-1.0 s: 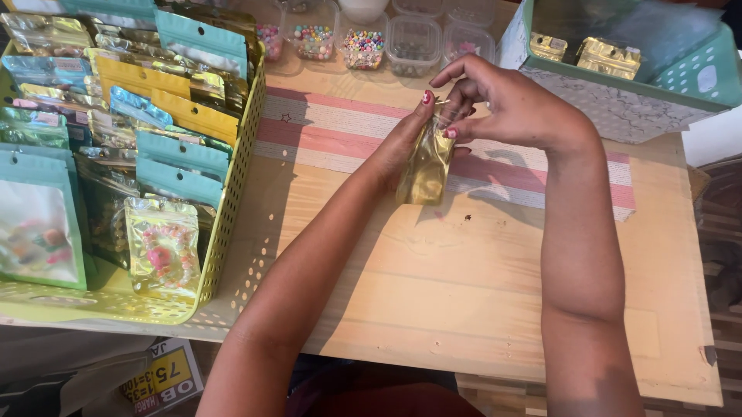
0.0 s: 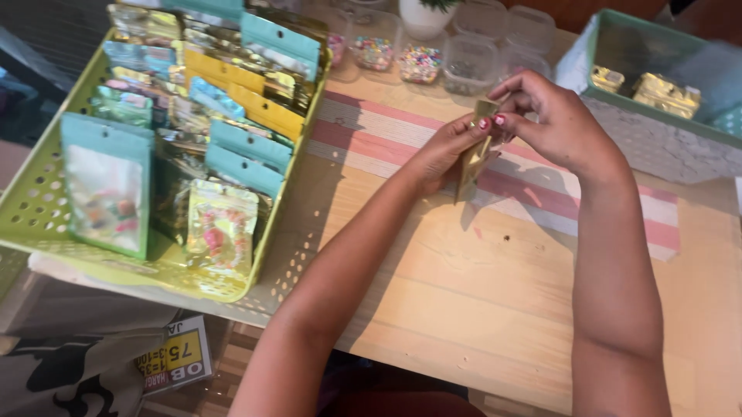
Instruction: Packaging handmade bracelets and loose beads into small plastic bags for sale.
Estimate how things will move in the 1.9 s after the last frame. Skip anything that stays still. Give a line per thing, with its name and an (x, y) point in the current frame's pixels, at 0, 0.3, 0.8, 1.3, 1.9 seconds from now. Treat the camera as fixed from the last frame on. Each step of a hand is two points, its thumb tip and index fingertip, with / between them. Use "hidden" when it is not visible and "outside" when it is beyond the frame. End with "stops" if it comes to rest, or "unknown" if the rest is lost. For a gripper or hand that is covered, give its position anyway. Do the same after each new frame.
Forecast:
left hand: (487, 122)/(501, 121) (476, 114)/(492, 114) (479, 111)/(491, 106) (438, 98)/(462, 95) (473, 115)/(498, 114)
right hand: (495, 122)/(492, 100) (490, 102)/(486, 78) (317, 14)/outside (279, 2)/outside outside

